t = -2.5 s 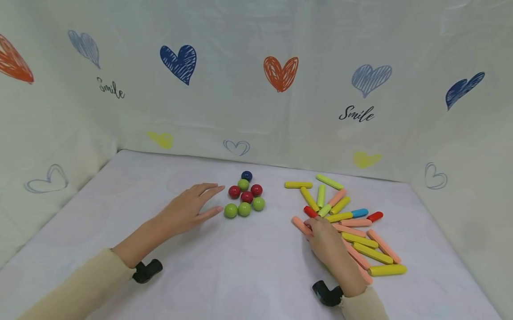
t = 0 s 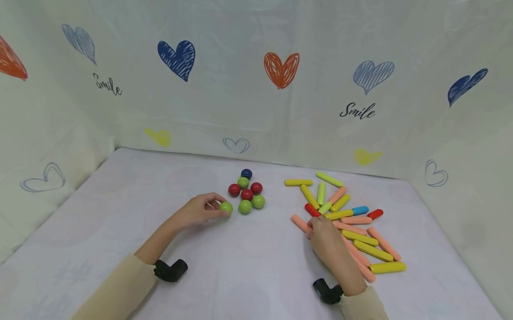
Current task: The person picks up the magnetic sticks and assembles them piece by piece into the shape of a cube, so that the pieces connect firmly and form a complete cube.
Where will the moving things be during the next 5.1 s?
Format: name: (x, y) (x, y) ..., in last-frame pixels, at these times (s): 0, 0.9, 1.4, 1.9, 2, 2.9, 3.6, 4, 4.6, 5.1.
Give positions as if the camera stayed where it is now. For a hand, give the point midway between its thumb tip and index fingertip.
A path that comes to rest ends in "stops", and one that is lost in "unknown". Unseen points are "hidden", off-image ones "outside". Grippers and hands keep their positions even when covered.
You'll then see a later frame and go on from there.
green magnetic ball: (226, 208) (229, 240) (233, 245) stops
long peach magnetic stick: (302, 225) (302, 225) (302, 226) (302, 227) (302, 226) (268, 240) (257, 247) stops
left hand: (224, 211) (226, 242) (233, 247) stops
right hand: (306, 234) (307, 234) (307, 235) (306, 235) (306, 234) (268, 246) (254, 252) (256, 240) (260, 207) (254, 203)

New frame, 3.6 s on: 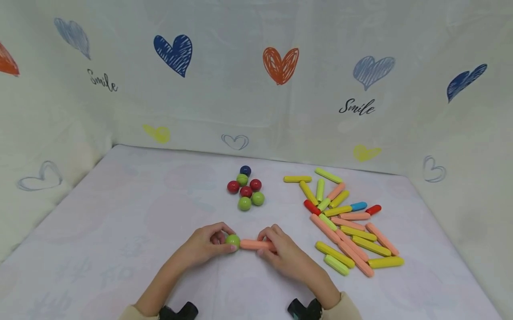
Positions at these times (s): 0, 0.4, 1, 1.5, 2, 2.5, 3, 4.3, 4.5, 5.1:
green magnetic ball: (257, 198) (257, 198) (257, 198) (257, 199) (261, 203) (275, 223) (287, 243) (288, 249) stops
right hand: (254, 249) (255, 238) (259, 204) (254, 200) (258, 204) (273, 226) (284, 248) (289, 248) (305, 234) (329, 232)

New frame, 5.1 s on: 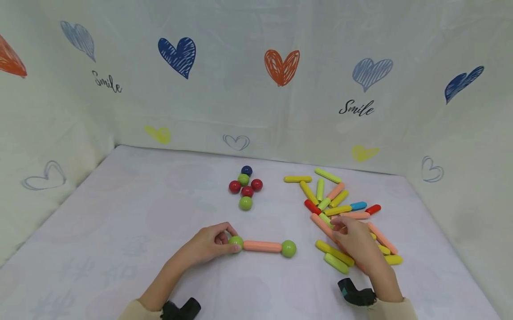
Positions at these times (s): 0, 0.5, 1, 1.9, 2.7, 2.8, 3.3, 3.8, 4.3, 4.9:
green magnetic ball: (236, 243) (237, 242) (237, 244) (235, 243) (234, 252) stops
long peach magnetic stick: (323, 226) (322, 227) (324, 226) (299, 225) (288, 228) stops
left hand: (235, 245) (236, 246) (235, 246) (235, 246) (232, 253) (232, 255) (235, 227) (241, 199) (246, 191) (247, 192)
right hand: (329, 231) (326, 238) (327, 239) (294, 233) (283, 235) stops

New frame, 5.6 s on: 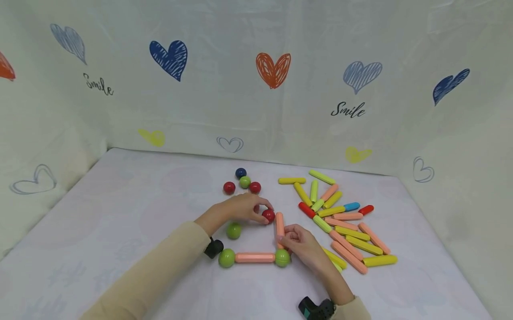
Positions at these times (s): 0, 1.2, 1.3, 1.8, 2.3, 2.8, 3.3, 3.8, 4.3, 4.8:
red magnetic ball: (269, 216) (276, 207) (276, 207) (281, 211) stops
green magnetic ball: (233, 230) (233, 230) (233, 230) (233, 230) (242, 241) (229, 237) (215, 231) stops
long yellow magnetic stick: (334, 259) (334, 259) (334, 259) (334, 259) (334, 259) (334, 259) (334, 259) (322, 253) (321, 251) (309, 223)
left hand: (267, 219) (274, 210) (274, 210) (265, 212) (244, 250) (228, 239) (216, 238) (231, 261) (231, 262) (225, 255)
right hand: (277, 236) (276, 236) (276, 236) (276, 235) (278, 238) (297, 232) (320, 248) (320, 258) (318, 255) (306, 221)

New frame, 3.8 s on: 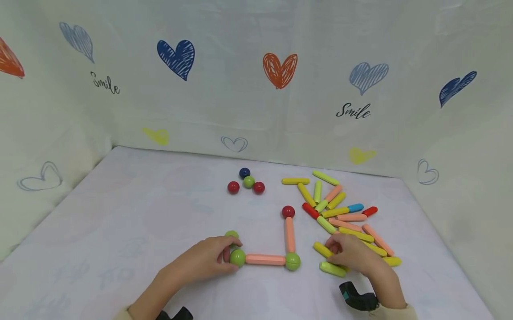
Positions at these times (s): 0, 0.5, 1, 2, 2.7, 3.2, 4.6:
green magnetic ball: (237, 258) (237, 256) (232, 250) (226, 241) (222, 227) (226, 212) (227, 211)
long peach magnetic stick: (265, 260) (265, 259) (259, 255) (250, 253) (232, 251) (232, 235) (233, 235)
green magnetic ball: (293, 261) (292, 262) (285, 260) (275, 264) (243, 279) (239, 260) (238, 259)
long peach magnetic stick: (290, 235) (290, 235) (286, 235) (282, 239) (269, 265) (266, 255) (266, 253)
red magnetic ball: (288, 212) (288, 212) (286, 212) (288, 218) (292, 252) (291, 248) (291, 248)
long yellow magnetic stick: (328, 253) (326, 252) (315, 223) (271, 200) (281, 228) (282, 225) (283, 223)
left hand: (236, 260) (236, 261) (230, 254) (226, 244) (222, 228) (224, 212) (253, 185)
right hand: (324, 258) (322, 256) (311, 221) (270, 201) (278, 228) stops

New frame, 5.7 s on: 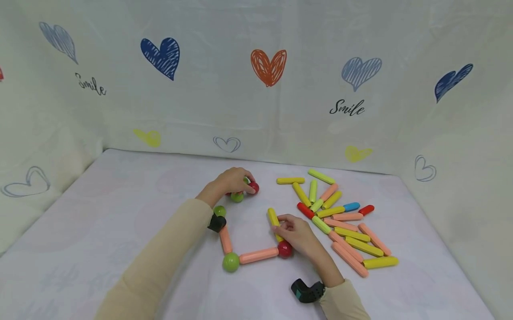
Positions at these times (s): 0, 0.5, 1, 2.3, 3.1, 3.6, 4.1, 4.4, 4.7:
green magnetic ball: (220, 212) (220, 212) (220, 212) (220, 212) (219, 213) (219, 212) (225, 210) (231, 207) (232, 208)
red magnetic ball: (285, 249) (285, 249) (285, 249) (285, 249) (285, 249) (285, 250) (285, 257) stops
long yellow magnetic stick: (276, 225) (276, 225) (275, 225) (274, 225) (274, 226) (275, 226) (278, 231) (281, 232) (283, 233)
red magnetic ball: (253, 188) (254, 187) (263, 192) (266, 204) (266, 204) (266, 204) (272, 209) (278, 210) (281, 210)
left hand: (252, 188) (253, 187) (261, 194) (259, 202) (220, 213) (213, 230) (224, 239) (227, 234) (228, 234)

